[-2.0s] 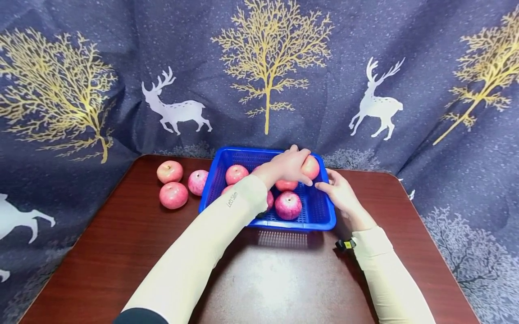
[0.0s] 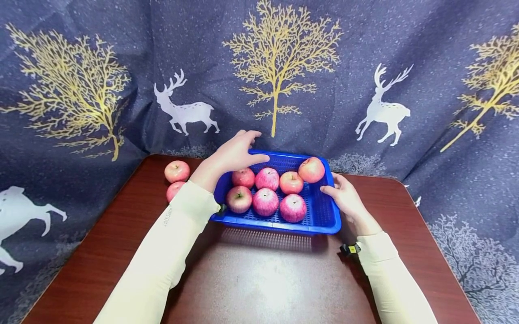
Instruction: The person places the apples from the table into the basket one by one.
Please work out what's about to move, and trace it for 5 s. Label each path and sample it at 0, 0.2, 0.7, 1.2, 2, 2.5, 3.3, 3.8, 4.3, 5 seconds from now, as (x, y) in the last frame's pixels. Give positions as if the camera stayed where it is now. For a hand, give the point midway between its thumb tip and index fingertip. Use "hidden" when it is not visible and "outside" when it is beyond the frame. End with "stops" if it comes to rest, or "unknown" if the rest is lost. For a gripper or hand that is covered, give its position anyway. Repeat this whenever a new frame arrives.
left hand: (264, 145) (256, 140) (227, 136) (203, 143) (183, 171) (184, 182) (188, 189) (188, 191) (187, 190) (179, 186)

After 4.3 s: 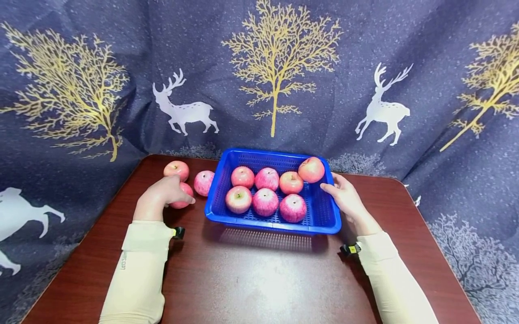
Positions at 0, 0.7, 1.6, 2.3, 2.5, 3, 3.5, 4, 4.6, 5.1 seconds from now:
pinkish-red apple: (180, 195) (173, 190) (179, 165) (200, 157) (206, 156) (226, 155) (245, 158) (265, 164) (289, 169) (302, 177)
left hand: (187, 191) (178, 187) (180, 160) (202, 152) (208, 150) (228, 149) (249, 154) (270, 161) (295, 167) (309, 175)

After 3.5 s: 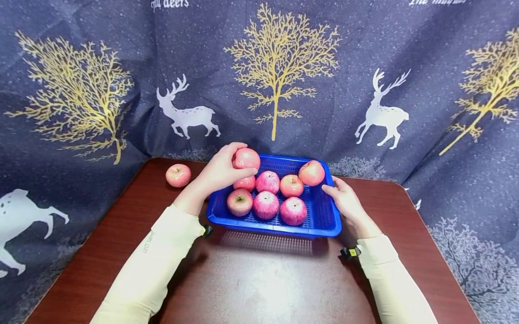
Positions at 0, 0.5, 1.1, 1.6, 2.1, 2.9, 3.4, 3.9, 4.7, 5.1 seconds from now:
pinkish-red apple: (246, 161) (265, 167) (289, 172) (302, 179) (307, 187) (307, 203) stops
left hand: (250, 157) (270, 163) (295, 170) (309, 177) (313, 188) (304, 196) (305, 197) (301, 194) (284, 174) (261, 159)

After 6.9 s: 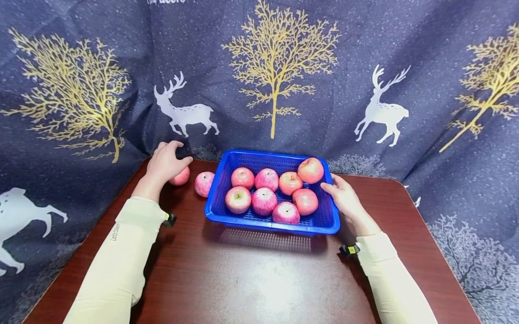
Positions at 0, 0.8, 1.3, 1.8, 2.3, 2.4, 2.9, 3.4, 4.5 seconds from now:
red and yellow apple: (179, 175) (180, 173) (179, 172) (180, 172) (180, 172) (179, 172) (180, 166) (184, 153) (213, 147)
left hand: (184, 151) (183, 161) (185, 168) (185, 168) (185, 167) (184, 167) (183, 160) (187, 146) (216, 138)

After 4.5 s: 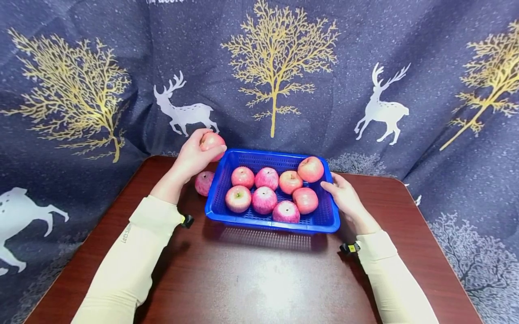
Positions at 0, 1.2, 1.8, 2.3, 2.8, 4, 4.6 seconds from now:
red and yellow apple: (212, 146) (252, 157) (271, 170) (289, 185) (304, 199) (316, 212) (316, 212)
left hand: (216, 138) (258, 149) (278, 164) (296, 180) (313, 197) (322, 211) (319, 211)

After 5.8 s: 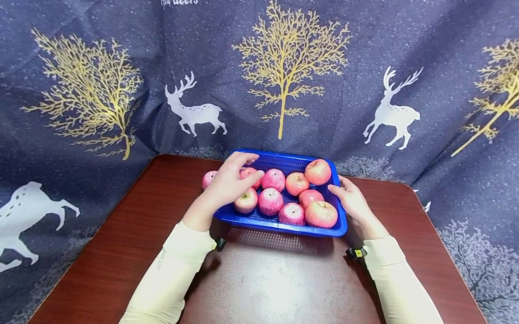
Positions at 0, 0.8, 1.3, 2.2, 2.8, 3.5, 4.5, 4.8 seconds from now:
left hand: (259, 165) (222, 153) (213, 155) (215, 166) (221, 172) stops

